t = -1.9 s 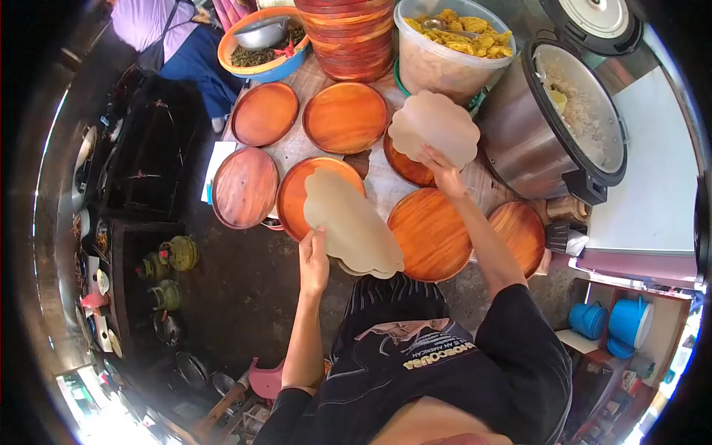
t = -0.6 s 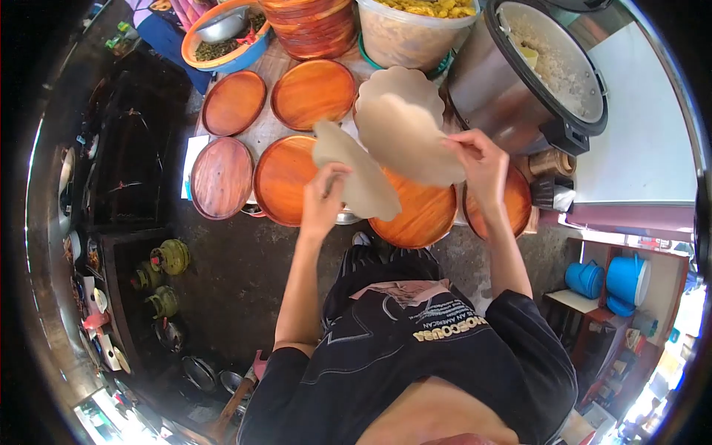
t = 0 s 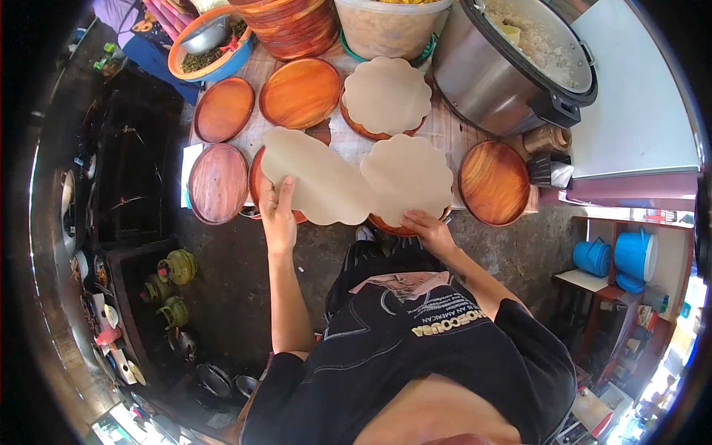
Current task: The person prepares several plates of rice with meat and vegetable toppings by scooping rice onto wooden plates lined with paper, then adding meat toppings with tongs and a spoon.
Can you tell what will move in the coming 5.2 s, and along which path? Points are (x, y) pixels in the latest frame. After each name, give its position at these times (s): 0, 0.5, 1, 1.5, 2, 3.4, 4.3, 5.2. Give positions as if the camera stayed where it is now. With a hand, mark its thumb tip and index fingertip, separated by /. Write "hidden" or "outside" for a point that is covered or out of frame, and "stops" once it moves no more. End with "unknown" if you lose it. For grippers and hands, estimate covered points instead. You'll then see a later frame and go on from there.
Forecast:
stack of scalloped brown paper liners: (316, 178) (407, 154) (494, 158) (533, 170) (545, 171) (605, 251) (553, 164) (363, 150)
scalloped brown paper liner: hidden hidden hidden hidden hidden (516, 191) (495, 176) (495, 176)
left hand: (290, 178)/(283, 160) (406, 171)/(400, 147) (490, 183)/(476, 151) (528, 194)/(515, 161) (529, 181)/(530, 183) (496, 174)/(498, 162) (553, 203)/(544, 192) (381, 166)/(365, 156)
right hand: (418, 230)/(405, 219) (418, 190)/(416, 160) (495, 205)/(498, 173) (531, 211)/(534, 182) (548, 203)/(550, 180) (611, 274)/(616, 265) (559, 214)/(564, 190) (383, 178)/(373, 146)

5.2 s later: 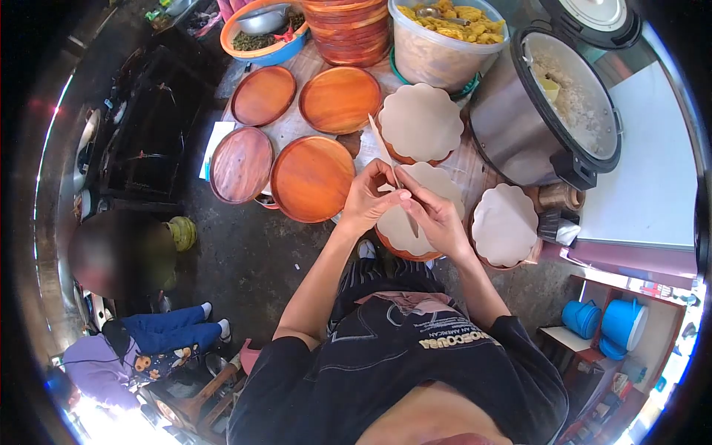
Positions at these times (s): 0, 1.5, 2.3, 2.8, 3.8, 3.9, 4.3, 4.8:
stack of scalloped brown paper liners: (393, 172) (333, 159) (315, 158) (314, 157) (343, 143) (341, 143) (331, 143) (282, 159)
scalloped brown paper liner: hidden hidden hidden (317, 148) (248, 164) (246, 166) (240, 163) (240, 163)
left hand: (406, 191)/(392, 178) (342, 167)/(338, 164) (324, 160)/(322, 161) (317, 159)/(314, 158) (216, 187)/(214, 182) (215, 189)/(213, 183) (210, 186)/(206, 181) (311, 169)/(304, 173)
right hand: (405, 202)/(402, 171) (343, 174)/(342, 152) (325, 170)/(327, 149) (319, 165)/(317, 148) (373, 128)/(371, 116) (371, 128)/(371, 116) (360, 130)/(358, 117) (315, 176)/(307, 158)

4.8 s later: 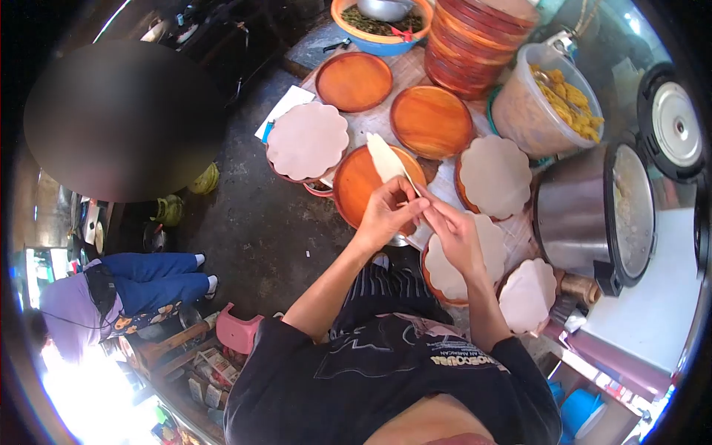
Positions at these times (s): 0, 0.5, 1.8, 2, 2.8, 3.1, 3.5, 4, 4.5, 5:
stack of scalloped brown paper liners: (395, 176) (428, 208) (473, 218) (503, 211) (480, 193) (464, 176) (437, 156) (416, 146) (424, 142) (448, 157)
scalloped brown paper liner: hidden hidden (433, 200) (431, 180) (381, 194) (381, 187) stops
left hand: (423, 201)/(411, 200) (441, 217)/(425, 213) (430, 187)/(423, 191) (397, 167)/(394, 161) (342, 178)/(342, 172) (343, 173)/(341, 167) (415, 191)/(409, 181) (424, 171)/(416, 165) (430, 168)/(420, 161) (424, 144)/(417, 148)
right hand: (427, 211)/(422, 187) (446, 234)/(442, 206) (476, 245)/(479, 221) (515, 256)/(521, 233) (499, 233)/(499, 209) (489, 224)/(486, 196) (442, 206)/(443, 177) (420, 183)/(426, 161) (425, 176)/(430, 153) (457, 165)/(457, 159)

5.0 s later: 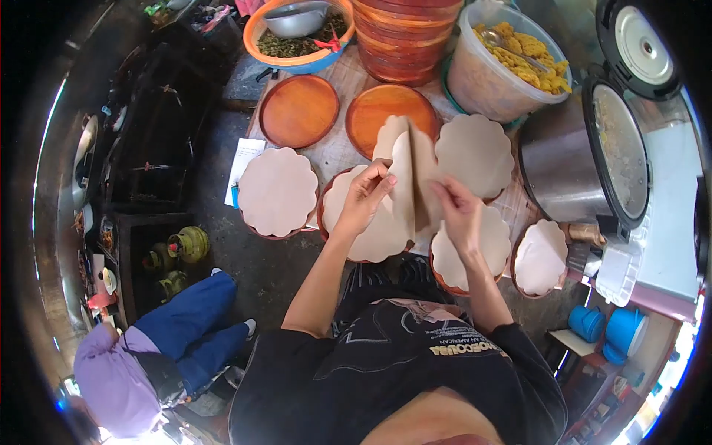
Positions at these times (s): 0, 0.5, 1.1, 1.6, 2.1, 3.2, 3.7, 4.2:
stack of scalloped brown paper liners: (424, 180) (449, 139) (416, 140) (372, 133) (388, 130) (396, 147) (413, 158) (509, 141)
scalloped brown paper liner: (394, 169) (317, 116) (298, 112) stops
left hand: (395, 178)/(389, 185) (275, 122)/(271, 117) (259, 121)/(254, 115) (383, 148)/(375, 142) (401, 151)/(391, 154) (408, 149)/(402, 153) (410, 147)/(406, 152) (352, 118)/(357, 112)
right hand: (436, 187)/(434, 178) (470, 170)/(470, 154) (444, 164)/(444, 148) (389, 158)/(382, 140) (401, 163)/(405, 138) (410, 160)/(410, 138) (418, 155)/(416, 139) (537, 180)/(539, 167)

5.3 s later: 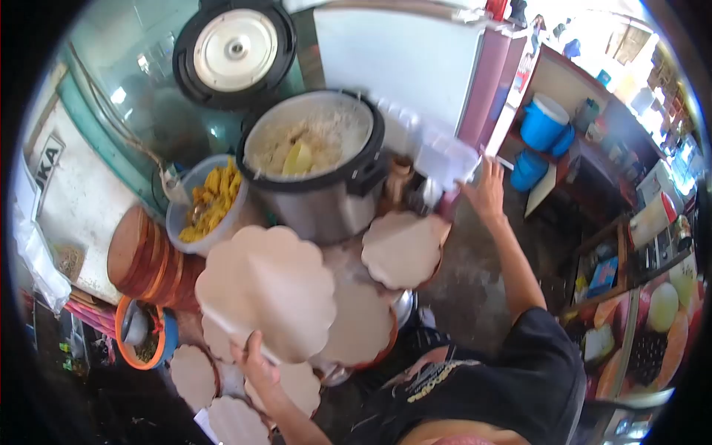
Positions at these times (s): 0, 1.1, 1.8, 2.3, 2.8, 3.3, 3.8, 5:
stack of scalloped brown paper liners: (267, 293) (286, 34) (373, 8) (376, 0) outside (410, 3) hidden hidden
pale green bowl: (297, 159) (297, 159) (297, 159) (297, 159) (297, 159) (297, 159) (297, 159) (241, 178)
left hand: (256, 333)/(237, 320) (300, 42)/(302, 42) (351, 11)/(335, 6) (357, 1)/outside outside outside unknown
right hand: (463, 179)/(482, 152) outside outside (482, 3)/outside outside outside unknown

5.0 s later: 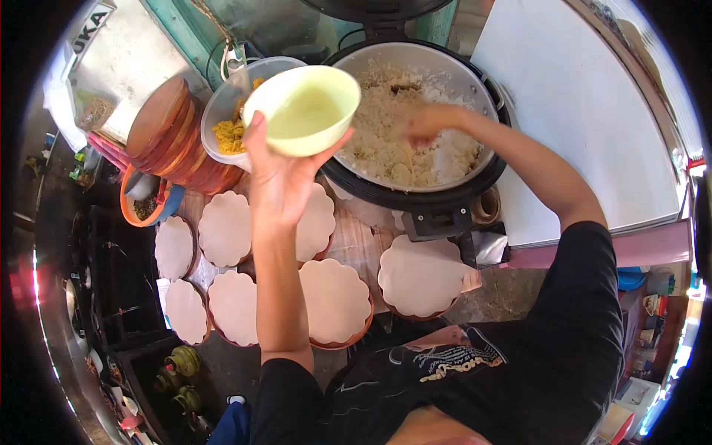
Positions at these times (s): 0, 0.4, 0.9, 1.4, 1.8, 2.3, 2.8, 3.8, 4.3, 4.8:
pale green bowl: (303, 110) (254, 180) (273, 201) (300, 152) (331, 100) (381, 95) (329, 100) (317, 100) (377, 92) (374, 61)
white rice paddle: (408, 154) (426, 111) (450, 140) (442, 144) (430, 133) (390, 51) (414, 124) (421, 133) (403, 58) (474, 45)
left hand: (250, 103)/(299, 85) (201, 198)/(230, 164) (217, 223)/(246, 184) (220, 158)/(261, 132) (294, 77)/(307, 78) (340, 68)/(377, 69) (268, 81)/(318, 75) (253, 80)/(302, 73) (335, 68)/(378, 57) (332, 49)/(374, 37)
right hand: (398, 136)/(414, 143) (448, 111)/(445, 110) (475, 115)/(477, 117) (449, 160)/(453, 162) (461, 117)/(460, 123) (454, 77)/(442, 59) (439, 118)/(442, 117) (451, 119)/(449, 123) (454, 97)/(443, 64) (495, 93)/(495, 73)

